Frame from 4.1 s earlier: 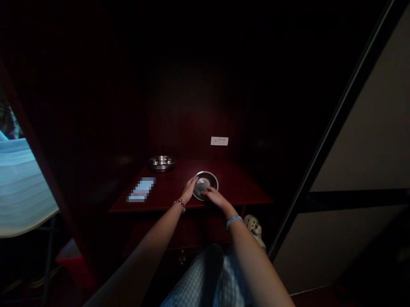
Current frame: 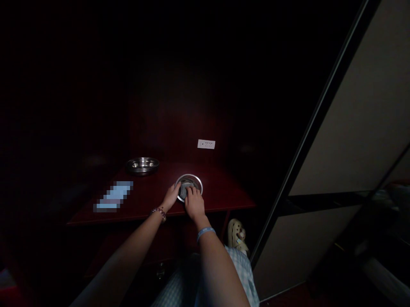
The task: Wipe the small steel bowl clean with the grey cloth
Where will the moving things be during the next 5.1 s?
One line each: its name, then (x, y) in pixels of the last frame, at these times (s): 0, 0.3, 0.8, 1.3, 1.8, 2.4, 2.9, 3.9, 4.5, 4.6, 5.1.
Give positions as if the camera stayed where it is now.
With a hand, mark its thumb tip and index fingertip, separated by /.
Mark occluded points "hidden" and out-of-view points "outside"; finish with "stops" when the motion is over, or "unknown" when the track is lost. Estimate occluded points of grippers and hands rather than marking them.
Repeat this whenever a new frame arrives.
right hand: (188, 196)/(186, 187) (187, 196)/(186, 187) (191, 195)/(187, 186) (187, 196)/(187, 186) (187, 196)/(187, 186) (187, 196)/(187, 186) (187, 196)/(187, 186) (183, 193)/(184, 187) (186, 196)/(187, 195) (188, 194)/(189, 194) (193, 192)/(188, 186)

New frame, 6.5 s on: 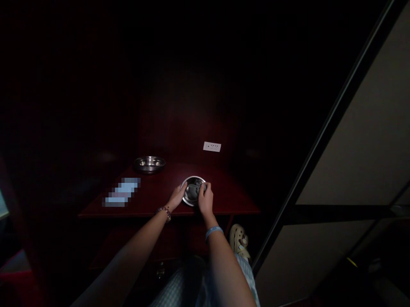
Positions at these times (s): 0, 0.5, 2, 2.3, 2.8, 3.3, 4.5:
left hand: (187, 182)/(191, 184) (188, 182)/(191, 183) (194, 188)/(194, 185) (195, 189)/(193, 187) (187, 189)/(189, 190) (188, 187)/(190, 189) (188, 182)/(192, 191)
right hand: (203, 184)/(201, 184) (203, 188)/(203, 188) (202, 190)/(202, 191) (207, 189)/(206, 191) (200, 189)/(200, 184) (193, 197)/(191, 195) (195, 195)/(194, 187)

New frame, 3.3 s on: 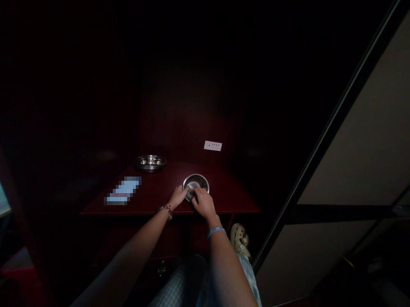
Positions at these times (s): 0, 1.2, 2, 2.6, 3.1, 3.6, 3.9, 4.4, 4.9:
grey cloth: (191, 194) (194, 189) (187, 192) (187, 188) (195, 186) (202, 184) (206, 183) (206, 185) (192, 183)
left hand: (189, 186)/(191, 188) (189, 180)/(193, 189) (184, 178)/(188, 188) (182, 175)/(190, 181) (179, 176)/(184, 177) (183, 177)/(187, 180) (183, 178)/(186, 181) (182, 178)/(184, 183) (180, 179)/(182, 186)
right hand: (194, 196)/(192, 194) (196, 194)/(195, 186) (188, 195)/(186, 187) (190, 189)/(189, 182) (201, 179)/(196, 178) (203, 181)/(201, 180) (203, 183)/(204, 184) (206, 190)/(207, 181) (192, 191)/(191, 181)

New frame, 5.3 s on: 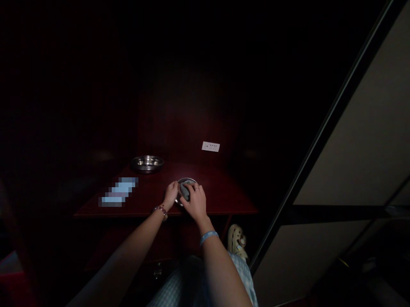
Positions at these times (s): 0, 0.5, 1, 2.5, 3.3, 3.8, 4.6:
grey cloth: (185, 190) (191, 188) (187, 189) (189, 187) (191, 189) (185, 191) (196, 188)
right hand: (183, 195)/(184, 184) (190, 191)/(194, 181) (183, 194)/(190, 180) (191, 185)/(195, 181) (188, 192)/(196, 181) (182, 195)/(185, 182) (194, 188)/(199, 181)

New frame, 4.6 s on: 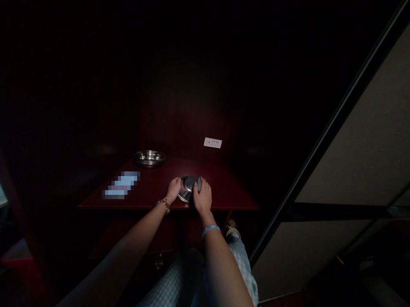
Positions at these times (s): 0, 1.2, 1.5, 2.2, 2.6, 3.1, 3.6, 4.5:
grey cloth: (198, 183) (200, 185) (200, 185) (202, 186) (201, 185) (200, 187) (199, 187) (186, 188)
right hand: (196, 183)/(201, 177) (198, 183)/(202, 179) (198, 183)/(202, 180) (201, 183)/(203, 182) (204, 183)/(202, 184) (202, 182)/(201, 183) (200, 183)/(201, 181) (181, 191)/(182, 179)

